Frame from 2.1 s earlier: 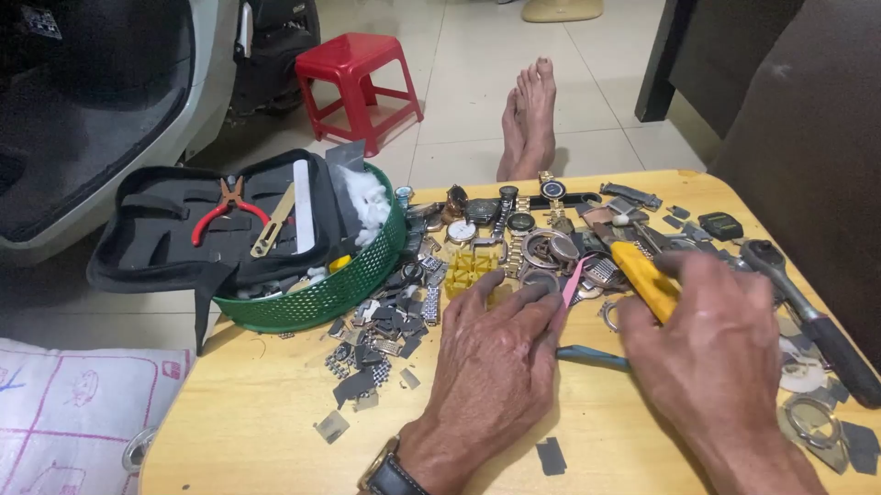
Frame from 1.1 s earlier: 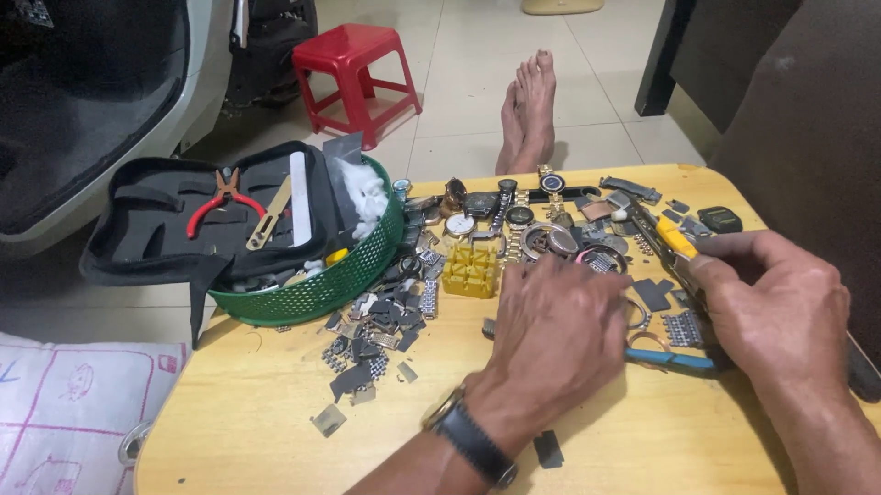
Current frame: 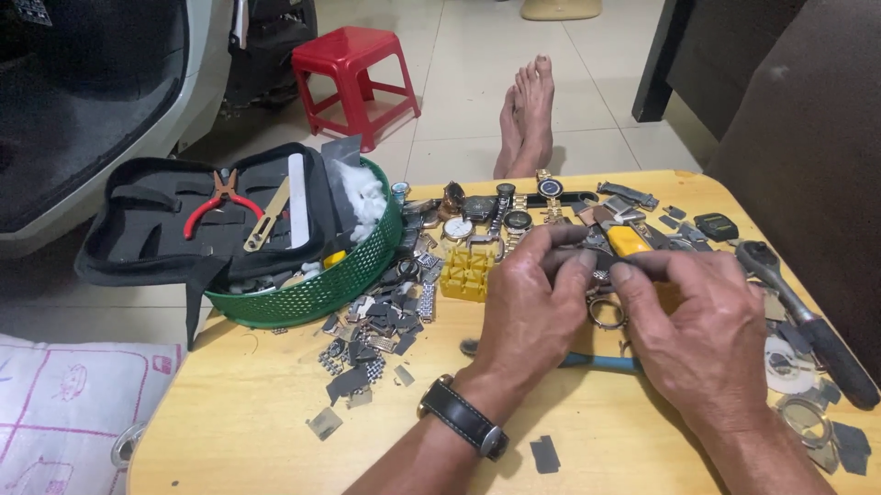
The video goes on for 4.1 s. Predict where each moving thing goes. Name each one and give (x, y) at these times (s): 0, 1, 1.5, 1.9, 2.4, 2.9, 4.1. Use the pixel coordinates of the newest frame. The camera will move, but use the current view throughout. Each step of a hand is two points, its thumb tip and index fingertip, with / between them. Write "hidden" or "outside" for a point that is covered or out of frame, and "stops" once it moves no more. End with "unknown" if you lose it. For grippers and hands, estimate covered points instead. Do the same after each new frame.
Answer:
yellow utility knife: (632, 246) (627, 249) (649, 271) stops
blue toothbrush: (585, 360) (482, 272) (486, 250) (491, 238) (458, 277) stops
pink tweezers: (550, 296) (550, 296) (556, 274) (544, 277) (543, 278) hidden hidden
left hand: (586, 266)/(587, 231) (481, 286)/(468, 288) (545, 287)/(547, 249) (521, 289)/(529, 265) (520, 268)/(516, 246) (534, 270)/(531, 250) (555, 290)/(559, 300)
right hand: (626, 274)/(638, 264) (630, 275)/(628, 269) (600, 308)/(598, 309) (602, 312)/(604, 314) (599, 241)/(611, 239) (579, 250)/(588, 231) (569, 308)/(563, 277)

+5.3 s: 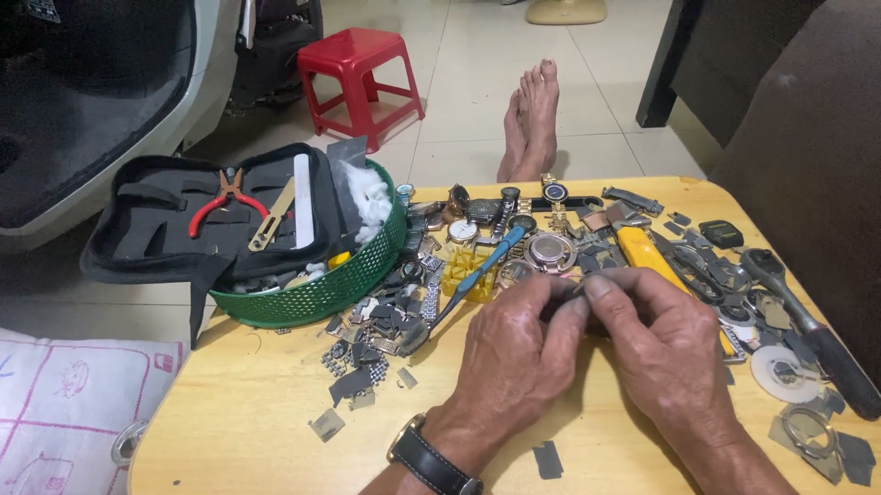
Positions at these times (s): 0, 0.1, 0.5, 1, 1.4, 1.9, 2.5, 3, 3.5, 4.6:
blue toothbrush: (474, 278) (474, 278) (474, 278) (474, 278) (490, 273) (588, 259) (576, 275) (584, 225) (703, 238) (662, 275)
yellow plastic holder block: (468, 272) (468, 272) (468, 272) (468, 272) (490, 266) (574, 247) (580, 265) (590, 266) (599, 267) (617, 270)
left hand: (581, 308)/(580, 310) (580, 304)/(578, 320) (565, 299)/(569, 312) (505, 282)/(469, 230) (497, 283)/(476, 255) (593, 273)/(577, 250) (557, 306)/(560, 257) (633, 306)/(619, 226) (604, 296)/(576, 227) (520, 289)/(509, 280)
right hand: (595, 297)/(584, 292) (595, 292)/(580, 300) (591, 298)/(584, 298) (614, 284)/(612, 271) (597, 293)/(597, 280) (650, 275)/(647, 261) (615, 277)/(610, 269) (641, 277)/(630, 266) (740, 240)/(739, 244) (739, 246)/(731, 244)

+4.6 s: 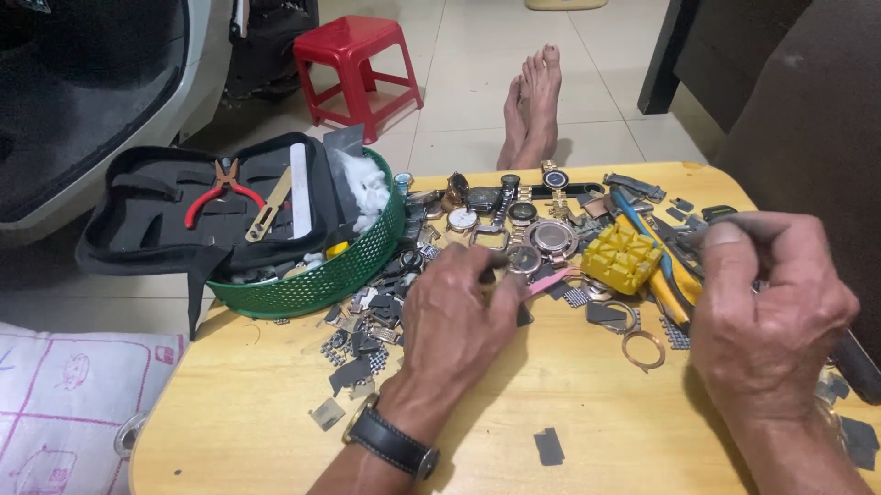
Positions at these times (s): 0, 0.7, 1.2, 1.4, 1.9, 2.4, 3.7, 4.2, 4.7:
pink tweezers: (545, 282) (485, 265) (462, 256) (444, 302) stops
silver metal watch band: hidden hidden hidden hidden hidden hidden (446, 205) (546, 281) (548, 293)
left hand: (515, 277)/(504, 269) (471, 282)/(458, 291) (490, 300)/(474, 287) (488, 311)/(469, 293) (463, 287)/(454, 290) (465, 292)/(466, 284) (445, 224)/(444, 228) (550, 308)/(548, 295) (540, 312)/(542, 285)
right hand: (734, 231)/(726, 229) (559, 310)/(554, 312) (556, 314)/(553, 321) (556, 314)/(555, 328) (555, 312)/(554, 319) (556, 313)/(555, 320) (570, 301)/(562, 305) (571, 299)/(563, 297) (573, 292)/(569, 294)

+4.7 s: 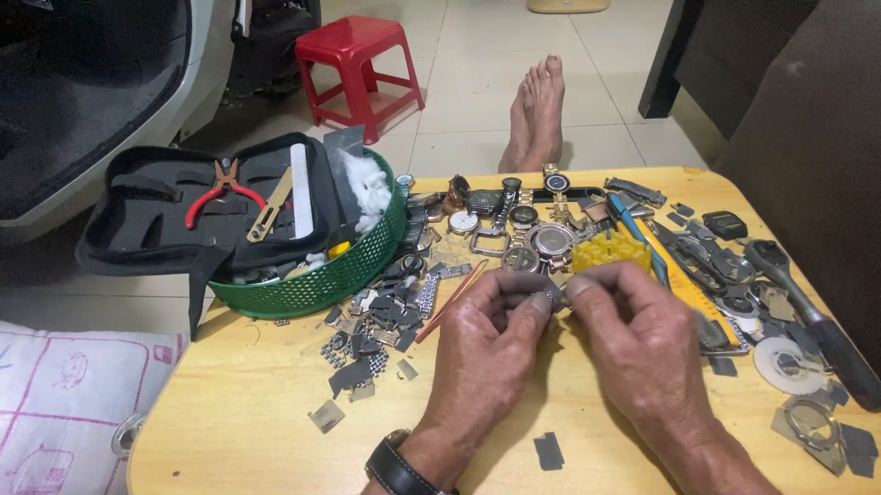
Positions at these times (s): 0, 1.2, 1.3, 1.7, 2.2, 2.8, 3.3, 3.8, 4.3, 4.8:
small dark sandpaper piece: (562, 293) hidden hidden hidden (545, 295) stops
silver metal watch band: (553, 296) (529, 292) (535, 300) (543, 304) (552, 309) (555, 311) (557, 313) (556, 319) (553, 312) (555, 302)
left hand: (545, 315)/(547, 288) (521, 293)/(524, 264) (528, 302)/(536, 270) (533, 313)/(521, 251) (554, 327)/(543, 288) (547, 330)/(522, 262) (561, 341)/(525, 263) (550, 344)/(528, 264) (546, 336)/(550, 295) (557, 329)/(562, 312)
right hand: (578, 295)/(573, 297) (549, 299)/(547, 283) (548, 299)/(553, 284) (551, 297)/(554, 268) (562, 297)/(573, 258) (557, 302)/(572, 263) (566, 292)/(572, 269) (562, 296)/(566, 261) (567, 295)/(571, 261) (576, 284)/(576, 270)

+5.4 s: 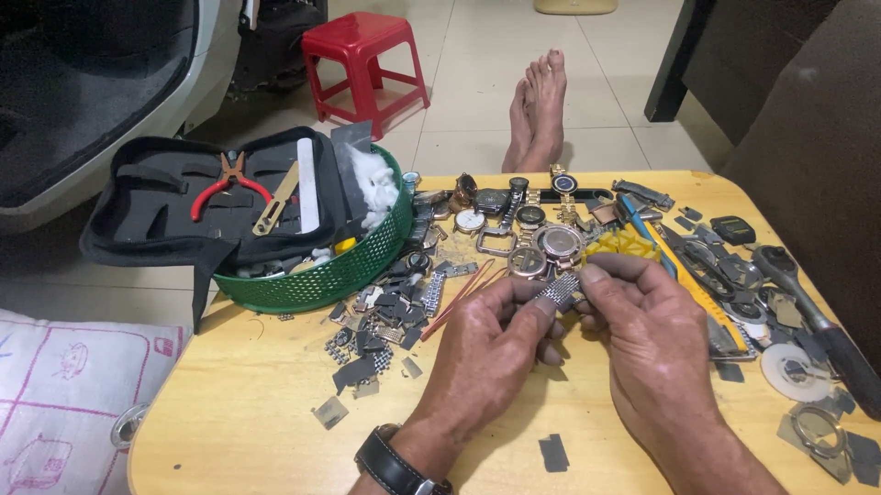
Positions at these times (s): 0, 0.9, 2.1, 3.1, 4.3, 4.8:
silver metal watch band: (560, 290) (550, 304) (556, 303) (552, 297) (535, 290) (557, 288)
left hand: (547, 312)/(560, 305) (551, 319)/(570, 311) (542, 307)/(552, 305) (541, 303)/(551, 303) (526, 299)/(537, 296) (546, 309)/(556, 297)
right hand: (590, 280)/(590, 263) (566, 294)/(580, 264) (570, 287)/(574, 270) (571, 296)/(587, 260) (578, 287)/(577, 268) (566, 287)/(579, 249)

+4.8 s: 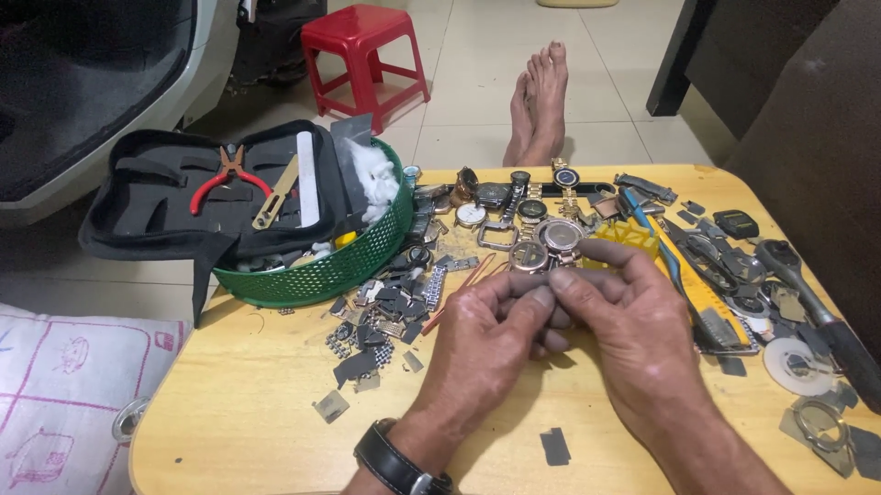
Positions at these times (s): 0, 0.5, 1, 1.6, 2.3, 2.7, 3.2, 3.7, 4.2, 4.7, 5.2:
silver metal watch band: (560, 283) (582, 281) (563, 300) (562, 299) (563, 297) (552, 291) (549, 287) (555, 296) (540, 286) (558, 293) (544, 289)
left hand: (549, 304)/(559, 292) (543, 298)/(561, 289) (551, 304)/(553, 301) (549, 308)/(559, 319) (541, 310)/(556, 314) (535, 296)/(550, 302) (554, 308)/(557, 285) (545, 302)/(560, 298) (538, 297)/(555, 292) (543, 296)/(557, 299) (534, 304)/(541, 272)
right hand: (569, 282)/(582, 244) (568, 289)/(576, 261) (576, 281)/(583, 265) (574, 281)/(582, 262) (580, 280)/(580, 262) (567, 292)/(576, 258) (568, 293)/(578, 258) (566, 294)/(574, 264) (564, 292)/(559, 264) (577, 280)/(569, 269) (566, 292)/(557, 271)

